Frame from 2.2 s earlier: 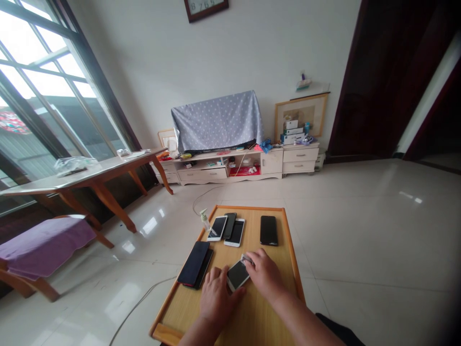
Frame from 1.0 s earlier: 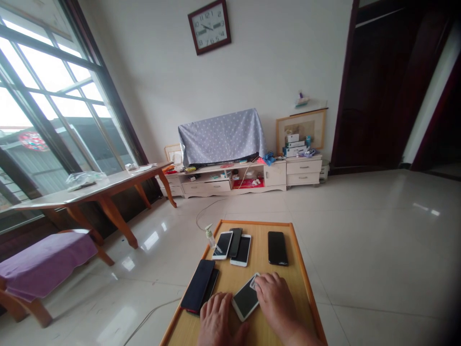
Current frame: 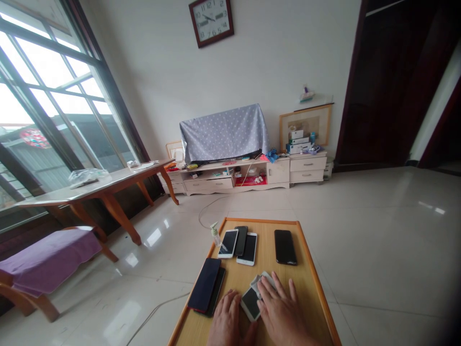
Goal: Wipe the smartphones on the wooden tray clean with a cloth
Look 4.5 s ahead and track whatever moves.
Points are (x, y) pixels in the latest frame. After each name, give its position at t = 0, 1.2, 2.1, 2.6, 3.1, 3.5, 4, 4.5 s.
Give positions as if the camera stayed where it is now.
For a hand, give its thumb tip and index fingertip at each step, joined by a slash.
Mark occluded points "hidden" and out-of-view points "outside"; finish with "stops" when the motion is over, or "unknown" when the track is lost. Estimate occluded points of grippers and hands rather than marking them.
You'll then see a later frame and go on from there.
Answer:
small white-gray cloth: (260, 283) (243, 295) (245, 310) (247, 305) (256, 305) (271, 292) (270, 291) (266, 292)
right hand: (259, 305)/(251, 286) (250, 315)/(242, 294) (246, 326)/(242, 304) (249, 328)/(245, 306) (257, 327)/(253, 304) (270, 313)/(268, 292) (271, 309)/(268, 291) (265, 312)/(263, 294)

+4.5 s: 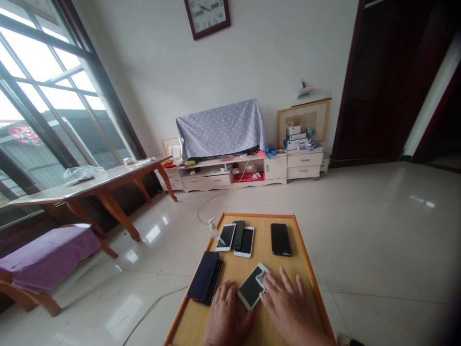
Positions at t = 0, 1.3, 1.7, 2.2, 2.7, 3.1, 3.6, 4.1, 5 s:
small white-gray cloth: (261, 281) (240, 296) (254, 274) (253, 271) (251, 270) (254, 267) (246, 274) (254, 276) (243, 299)
right hand: (259, 298)/(259, 282) (241, 313)/(240, 295) (250, 293)/(250, 277) (250, 287)/(251, 273) (248, 287)/(248, 271) (251, 282)/(251, 267) (246, 292)/(242, 277) (253, 292)/(251, 276) (246, 319)/(241, 300)

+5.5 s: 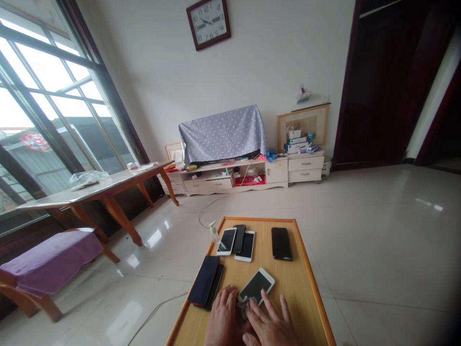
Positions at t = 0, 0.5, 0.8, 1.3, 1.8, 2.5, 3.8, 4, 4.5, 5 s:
small white-gray cloth: (243, 304) (255, 298) (263, 285) (259, 286) (249, 294) (258, 277) (239, 293) (248, 295) (240, 296) (244, 281)
right hand: (245, 331)/(242, 309) (255, 323)/(253, 301) (262, 305)/(261, 288) (259, 307)/(258, 290) (251, 314)/(249, 297) (254, 294)/(256, 280) (237, 319)/(235, 296) (249, 313)/(246, 297) (240, 318)/(237, 299) (245, 296)/(243, 282)

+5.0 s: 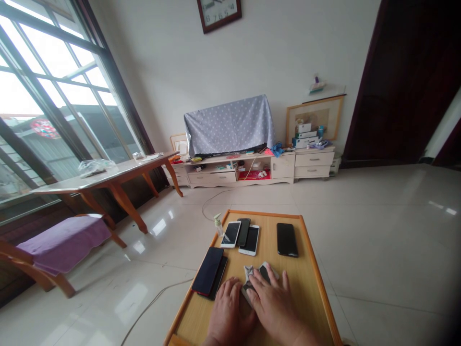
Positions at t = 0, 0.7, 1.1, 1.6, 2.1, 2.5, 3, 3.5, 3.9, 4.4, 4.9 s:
small white-gray cloth: (249, 275) (263, 270) (254, 286) (254, 291) (256, 295) (257, 293) (256, 293) (251, 293) (262, 275) (265, 271) (250, 280)
right hand: (250, 289)/(248, 275) (260, 287)/(260, 274) (254, 307)/(251, 291) (255, 314)/(253, 295) (257, 319)/(255, 299) (257, 317)/(257, 297) (255, 319)/(254, 299) (250, 317)/(249, 300) (259, 294)/(259, 282) (262, 287)/(263, 274) (248, 297)/(246, 283)

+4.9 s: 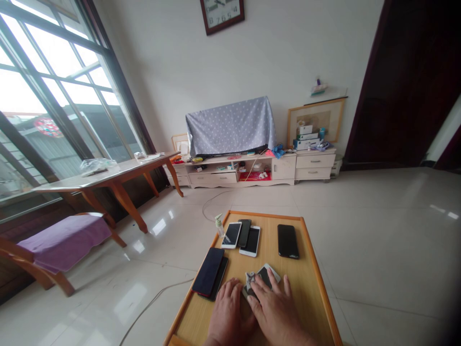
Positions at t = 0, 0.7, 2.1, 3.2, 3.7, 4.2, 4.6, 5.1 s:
small white-gray cloth: (251, 281) (259, 267) (250, 274) (263, 269) (264, 274) (257, 285) (250, 296) (252, 297)
right hand: (249, 298)/(246, 283) (256, 281)/(257, 269) (252, 291)/(249, 275) (261, 287)/(259, 274) (262, 293)/(260, 278) unknown

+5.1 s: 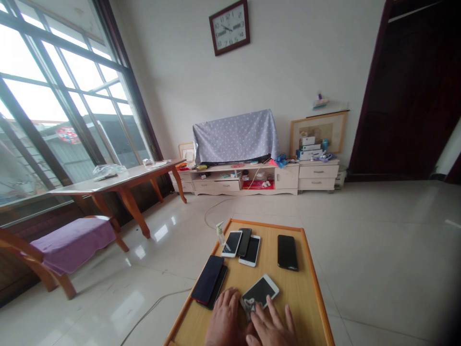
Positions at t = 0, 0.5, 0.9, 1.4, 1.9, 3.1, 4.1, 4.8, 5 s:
small white-gray cloth: (249, 306) (251, 305) (265, 293) (263, 293) (266, 293) (246, 304) (246, 297) (248, 291) (258, 282)
right hand: (251, 330)/(249, 311) (252, 330)/(250, 313) (261, 317)/(262, 301) (259, 316)/(260, 300) (259, 317)/(262, 299) (245, 329)/(247, 311) (246, 319)/(245, 301) (248, 310)/(247, 294) (253, 303)/(254, 287)

